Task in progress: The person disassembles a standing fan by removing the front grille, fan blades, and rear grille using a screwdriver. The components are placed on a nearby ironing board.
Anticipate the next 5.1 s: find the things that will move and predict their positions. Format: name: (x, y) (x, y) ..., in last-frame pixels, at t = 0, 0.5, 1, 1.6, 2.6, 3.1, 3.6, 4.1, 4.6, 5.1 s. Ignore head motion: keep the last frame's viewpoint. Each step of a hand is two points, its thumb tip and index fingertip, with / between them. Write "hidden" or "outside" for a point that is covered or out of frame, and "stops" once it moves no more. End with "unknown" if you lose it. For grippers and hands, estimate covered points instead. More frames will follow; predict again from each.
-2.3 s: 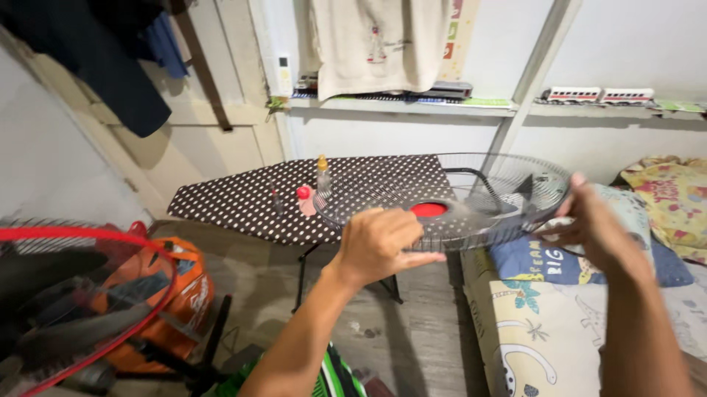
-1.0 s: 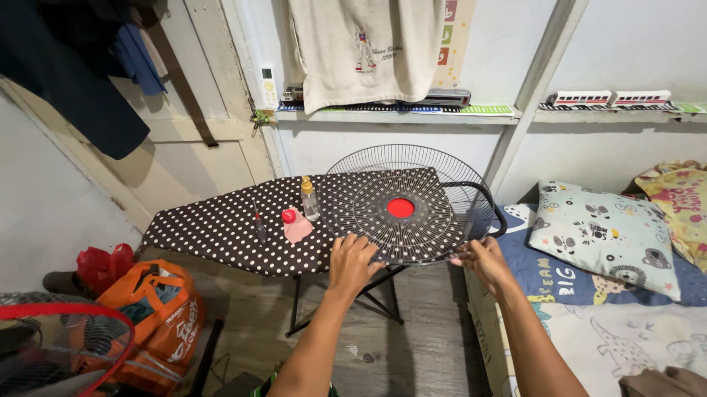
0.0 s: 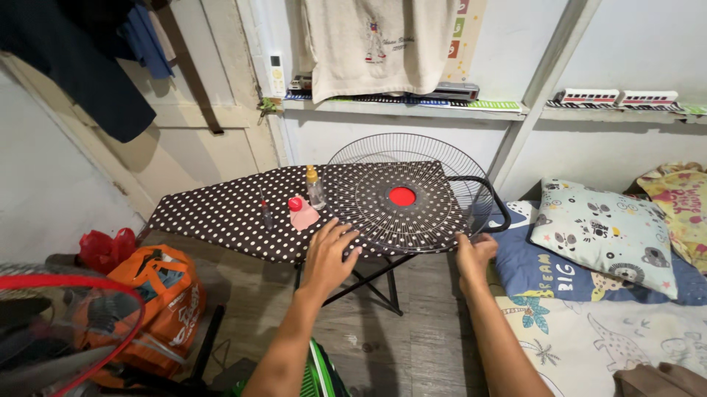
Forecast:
red plastic fan rim ring: (64, 331) (64, 331) outside (14, 306) (5, 316) (15, 340) (94, 356) (278, 260) (406, 224) (412, 199)
left hand: (358, 248)/(356, 234) (238, 288)/(232, 281) outside outside outside outside outside (15, 348)/(4, 369) (281, 180)/(273, 189) (323, 196)/(316, 184)
right hand: (460, 234)/(485, 233) (248, 253)/(251, 227) outside outside outside outside (87, 278)/(79, 262) (366, 206)/(365, 188) (505, 217)/(505, 197) (500, 164)/(502, 161)

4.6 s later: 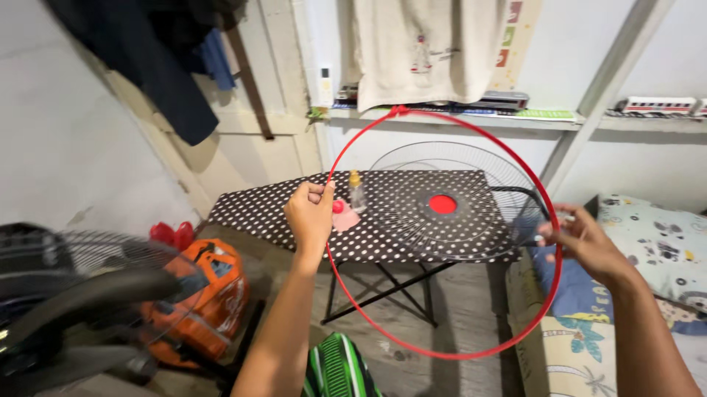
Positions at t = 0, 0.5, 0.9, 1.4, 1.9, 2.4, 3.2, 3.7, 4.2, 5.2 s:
red plastic fan rim ring: (444, 233) (451, 210) (449, 209) (443, 210) (441, 212) (442, 220) (423, 215) stops
black fan blade cap nut: outside outside outside outside outside outside outside outside outside (61, 346)
dark three-blade fan propeller: (61, 320) (61, 320) (61, 320) (61, 320) (61, 320) (61, 320) (61, 320) (61, 320) (5, 355) (61, 319)
left hand: (331, 182)/(322, 190) (365, 201)/(358, 190) (375, 211)/(367, 198) (368, 213)/(364, 200) (359, 212)/(360, 205) (365, 216)/(366, 210) (361, 220)/(357, 220) (280, 219)/(277, 211) outside outside
right hand: (549, 230)/(549, 210) (545, 178)/(547, 175) (531, 178)/(534, 173) (527, 188)/(526, 180) (530, 183)/(524, 181) (542, 177)/(513, 189) (519, 177)/(534, 173) (294, 210)/(292, 199) (107, 298)/(108, 272) (74, 334)/(64, 357)

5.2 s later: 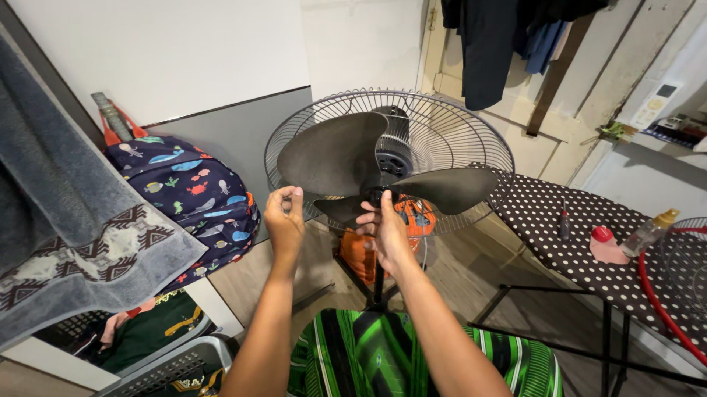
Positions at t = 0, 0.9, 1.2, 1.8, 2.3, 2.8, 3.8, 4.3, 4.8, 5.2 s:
left hand: (298, 189)/(295, 190) (301, 192)/(300, 196) (302, 192)/(302, 196) (307, 199)/(304, 205) (306, 195)/(303, 202) (303, 196)/(301, 200) (302, 195)/(299, 198) stops
right hand: (388, 195)/(363, 206) (388, 186)/(367, 205) (395, 190)/(373, 210) (389, 194)/(388, 209) (400, 200)/(395, 206) (377, 199)/(394, 205) (388, 202)/(378, 213) (380, 204)/(394, 198) (375, 201)/(391, 208) (384, 201)/(395, 206)

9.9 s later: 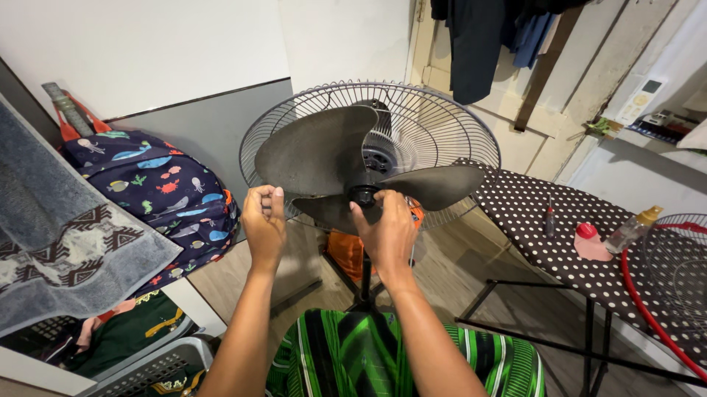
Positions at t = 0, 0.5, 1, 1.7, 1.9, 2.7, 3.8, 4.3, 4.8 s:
right hand: (354, 206)/(377, 197) (371, 198)/(380, 204) (355, 205)/(374, 196) (367, 197)/(375, 193) (348, 208)/(373, 197) (363, 203)/(373, 195) (349, 207)/(376, 197) (366, 199)/(377, 214) (352, 207)/(378, 194)

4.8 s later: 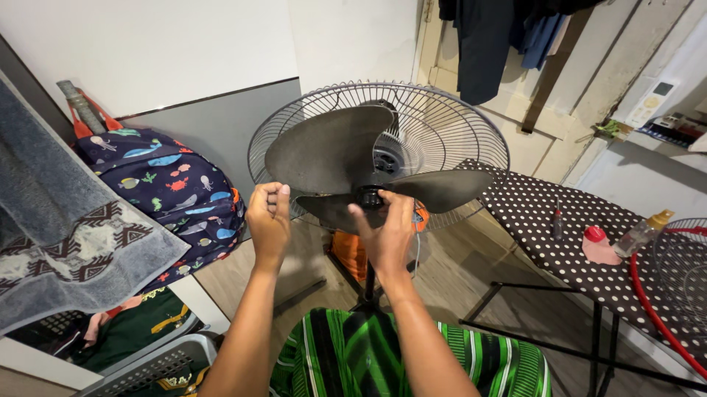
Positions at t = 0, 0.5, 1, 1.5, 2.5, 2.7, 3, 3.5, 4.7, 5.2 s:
black fan blade cap nut: (370, 198) (375, 195) (376, 195) (373, 198) (371, 198) (375, 197) (374, 197) (372, 196) outside outside
left hand: (286, 187)/(283, 188) (286, 186)/(283, 189) (286, 186)/(283, 189) (286, 185)/(282, 188) (284, 186)/(281, 188) (284, 185)/(281, 189) (285, 185)/(282, 188) (284, 185)/(281, 187) (432, 264)/(424, 264) (456, 253)/(450, 242)
right hand: (357, 206)/(384, 192) (368, 198)/(389, 197) (368, 202)/(384, 212) (364, 205)/(381, 197) (360, 204)/(384, 200) (370, 200)/(385, 200) (361, 201)/(385, 202) (372, 198)/(385, 198) outside outside

